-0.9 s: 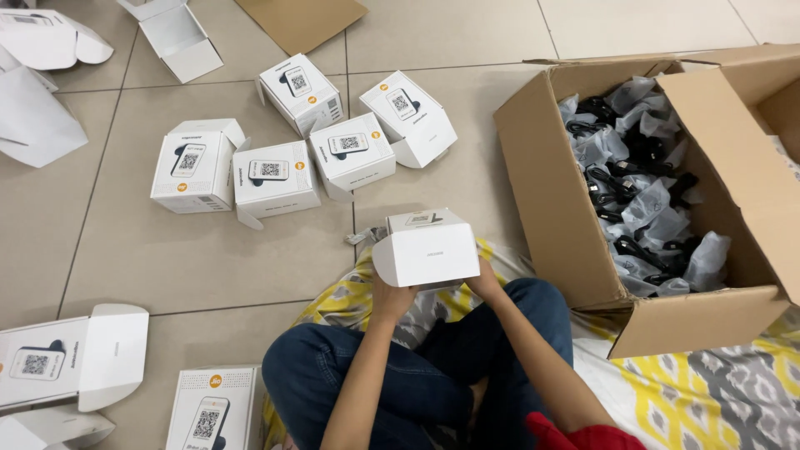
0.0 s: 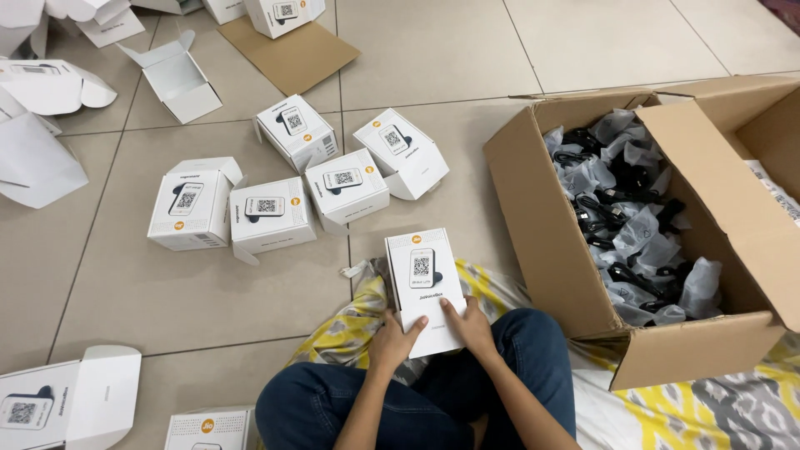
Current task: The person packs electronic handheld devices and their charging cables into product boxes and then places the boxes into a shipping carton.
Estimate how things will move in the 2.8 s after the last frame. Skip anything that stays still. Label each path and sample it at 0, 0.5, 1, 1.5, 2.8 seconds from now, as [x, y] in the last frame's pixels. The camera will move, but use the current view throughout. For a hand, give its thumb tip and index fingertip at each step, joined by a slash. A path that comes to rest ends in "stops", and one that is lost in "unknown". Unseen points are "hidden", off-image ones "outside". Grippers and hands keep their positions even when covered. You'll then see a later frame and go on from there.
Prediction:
white Jio product box: [425, 291] [425, 290] [421, 281] [420, 271] [468, 280]
left hand: [427, 319]/[391, 311] [430, 334]/[406, 312] [417, 330]/[390, 307] [408, 316]/[395, 304] [451, 332]/[433, 300]
right hand: [442, 300]/[467, 299] [437, 308]/[455, 301] [432, 325]/[449, 306] [438, 310]/[448, 300] [499, 335]/[508, 311]

